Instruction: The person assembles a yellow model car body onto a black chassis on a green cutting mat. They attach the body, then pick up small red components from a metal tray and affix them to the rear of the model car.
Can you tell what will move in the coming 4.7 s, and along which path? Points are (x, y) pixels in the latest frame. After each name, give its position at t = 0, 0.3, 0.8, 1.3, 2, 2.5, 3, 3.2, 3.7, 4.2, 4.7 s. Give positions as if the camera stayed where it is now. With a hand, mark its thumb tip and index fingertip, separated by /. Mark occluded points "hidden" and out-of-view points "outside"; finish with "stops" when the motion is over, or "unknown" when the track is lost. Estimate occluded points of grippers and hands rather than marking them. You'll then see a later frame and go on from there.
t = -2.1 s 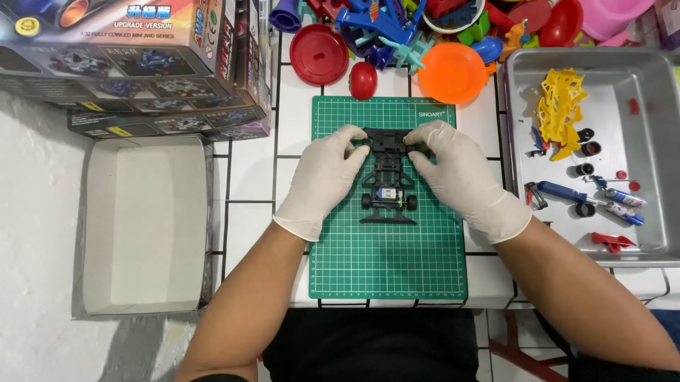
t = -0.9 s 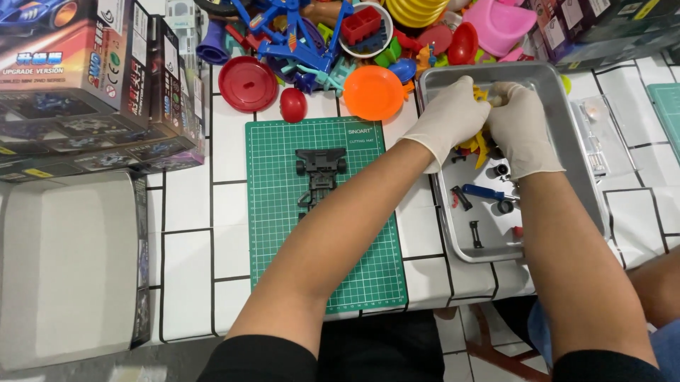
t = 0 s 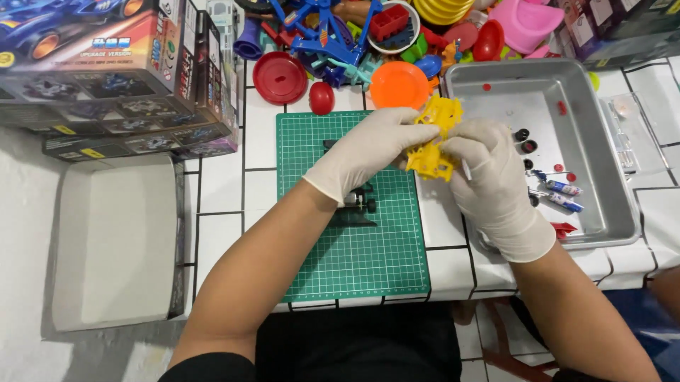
yellow model car body shell: (435, 138) (367, 134) (346, 157) (337, 158) (406, 134) (443, 133) (342, 132) (332, 126) (331, 122) (326, 112) (337, 120)
small yellow rear spoiler: (506, 145) (506, 145) (506, 145) (506, 145) (505, 144) (506, 128) (422, 119) (376, 131) (358, 143) (352, 167) (346, 167)
left hand: (442, 130)/(433, 132) (366, 132)/(367, 125) (343, 160)/(349, 148) (338, 152)/(348, 141) (406, 137)/(405, 143) (445, 142)/(451, 116) (348, 150)/(344, 117) (338, 146)/(331, 114) (335, 146)/(328, 119) (322, 134)/(315, 113) (336, 148)/(327, 129)
right hand: (453, 149)/(446, 148) (412, 173)/(415, 129) (364, 209)/(368, 129) (349, 201)/(349, 139) (513, 142)/(512, 149) (515, 134)/(510, 139) (420, 127)/(409, 120) (376, 139)/(376, 129) (360, 155)/(368, 122) (351, 171)/(359, 145) (350, 173)/(357, 165)

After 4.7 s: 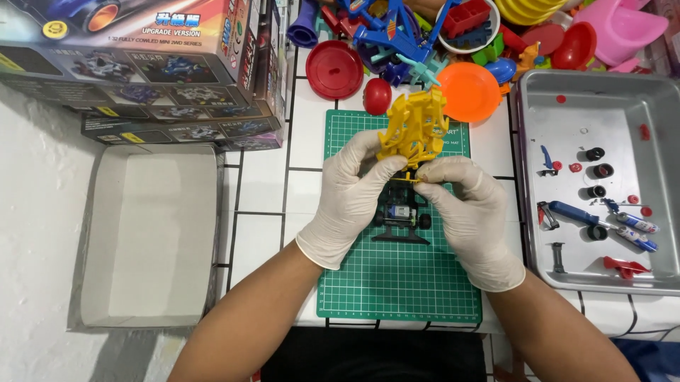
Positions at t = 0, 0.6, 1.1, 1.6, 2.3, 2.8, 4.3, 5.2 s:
yellow model car body shell: (414, 127) (424, 137) (427, 150) (431, 150) (450, 145) (450, 144) (418, 121) (423, 141)
small yellow rear spoiler: (409, 178) (415, 174) (418, 177) (425, 178) (425, 178) (431, 176) (426, 170) (428, 179)
left hand: (408, 159)/(400, 135) (408, 165)/(404, 141) (408, 170)/(406, 148) (413, 170)/(411, 149) (420, 183)/(423, 130) (419, 182)/(418, 134) (409, 157)/(407, 115) (407, 154)/(417, 135)
right hand: (415, 186)/(425, 178) (417, 183)/(433, 170) (421, 181)/(436, 174) (415, 182)/(433, 142) (426, 186)/(439, 159) (428, 182)/(440, 161) (423, 172)/(443, 142) (412, 186)/(447, 124)

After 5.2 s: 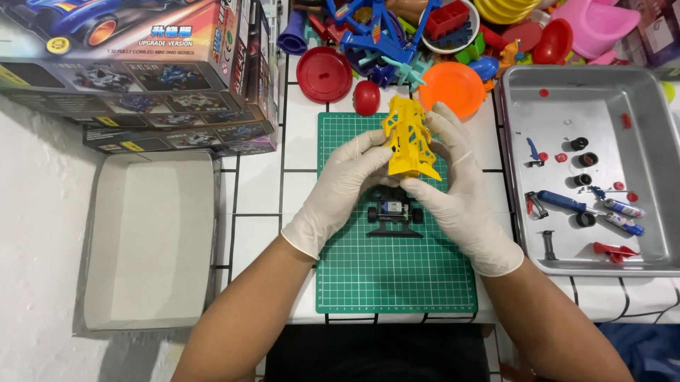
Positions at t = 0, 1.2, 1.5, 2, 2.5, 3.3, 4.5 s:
yellow model car body shell: (408, 135) (446, 132) (411, 169) (394, 184) (394, 179) (396, 176) (395, 173)
small yellow rear spoiler: (413, 170) (465, 145) (411, 203) (397, 212) (399, 209) (401, 206) (400, 202)
left hand: (393, 149)/(403, 130) (366, 129)/(378, 117) (401, 157)/(403, 135) (388, 175)/(388, 160) (387, 165)/(383, 144) (386, 158)/(389, 137) (389, 158)/(390, 135)
right hand: (399, 178)/(429, 117) (449, 156)/(456, 117) (400, 218)/(419, 163) (389, 230)/(401, 179) (393, 225)/(401, 176) (395, 219)/(404, 172) (410, 207)/(402, 170)

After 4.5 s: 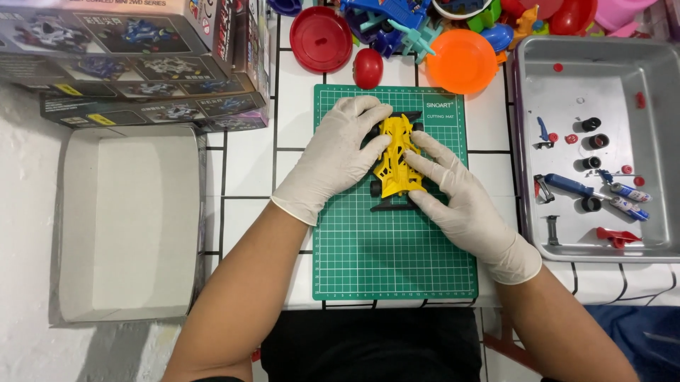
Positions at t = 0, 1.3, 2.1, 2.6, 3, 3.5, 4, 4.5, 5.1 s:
yellow model car body shell: (397, 155) (396, 153) (401, 154) (402, 152) (400, 153) (402, 151) (403, 145) (399, 145) (401, 109)
black model car chassis: (396, 162) (396, 162) (406, 165) (408, 166) (406, 168) (406, 165) (409, 164) (403, 163) (406, 127)
small yellow rear spoiler: (402, 187) (402, 185) (405, 187) (404, 184) (403, 185) (404, 184) (410, 178) (403, 176) (406, 163)
small black body clip: (544, 144) (544, 144) (544, 144) (546, 144) (548, 141) (456, 202) (432, 183) (434, 165) (416, 140)
left hand: (391, 138)/(392, 112) (403, 158)/(390, 110) (402, 158)/(396, 109) (404, 154)/(395, 105) (403, 154)/(395, 106) (405, 153)/(393, 99) (406, 147)/(368, 107) (401, 143)/(365, 111) (401, 123)/(360, 72)
right hand: (412, 192)/(406, 152) (412, 191)/(405, 150) (419, 198)/(422, 145) (561, 153)/(550, 142) (563, 147)/(550, 148) (458, 213)/(452, 209) (437, 192)/(430, 190) (435, 170)/(432, 171) (412, 144)/(415, 141)

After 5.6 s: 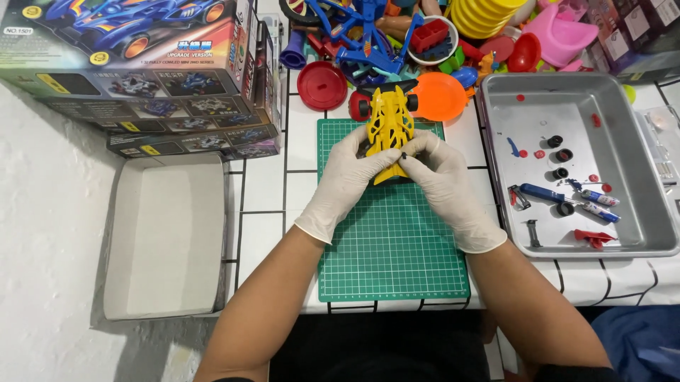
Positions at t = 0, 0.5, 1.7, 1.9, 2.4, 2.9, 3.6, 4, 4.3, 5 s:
yellow model car body shell: (390, 127) (385, 127) (350, 125) (350, 125) (354, 130) (364, 134) (362, 135) (361, 133) (363, 136) (367, 137)
black model car chassis: (390, 129) (384, 126) (363, 151) (362, 151) (368, 154) (378, 159) (374, 162) (373, 163) stops
small yellow rear spoiler: (390, 173) (393, 171) (358, 137) (357, 137) (363, 140) (376, 144) (379, 144) (378, 143) (381, 146) (382, 148)
small black body clip: (404, 156) (432, 145) (385, 160) (379, 163) (376, 167) (389, 165) hidden hidden hidden hidden
left hand: (407, 151)/(390, 123) (403, 150)/(385, 118) (348, 111)/(354, 121) (347, 111)/(352, 120) (354, 117)/(356, 125) (366, 123)/(365, 131) (370, 123)/(365, 132) (369, 121)/(364, 129) (371, 122)/(365, 131) (374, 127)/(369, 135)
right hand: (392, 157)/(398, 159) (427, 142)/(430, 142) (391, 166)/(394, 161) (386, 170)/(388, 164) (380, 176)/(382, 171) (394, 167)/(396, 162) (395, 164)/(394, 144) (393, 164)/(392, 146) (393, 163)/(388, 151) (385, 161)/(386, 150)

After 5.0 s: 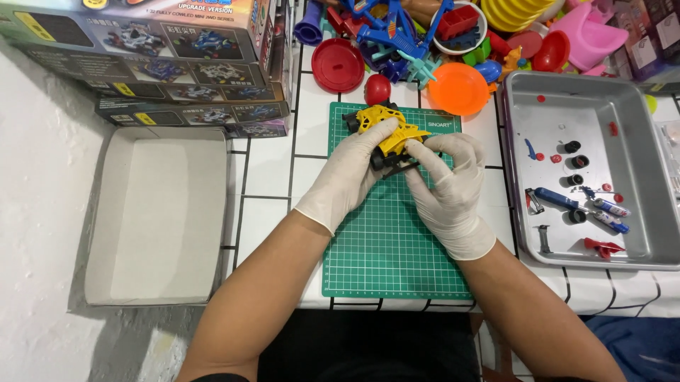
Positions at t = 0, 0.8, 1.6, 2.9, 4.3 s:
yellow model car body shell: (389, 126) (392, 128) (394, 130) (392, 119) (401, 138)
black model car chassis: (392, 160) (394, 162) (389, 163) (387, 158) (400, 141)
small yellow rear spoiler: (405, 139) (405, 141) (406, 143) (403, 140) (401, 180)
left hand: (401, 115)/(389, 125) (404, 118)/(396, 126) (407, 120)/(398, 127) (404, 112)/(395, 117) (403, 128)/(411, 125)
right hand: (407, 153)/(411, 142) (404, 158)/(412, 145) (422, 158)/(402, 150) (420, 164)/(400, 158) (539, 137)/(535, 123)

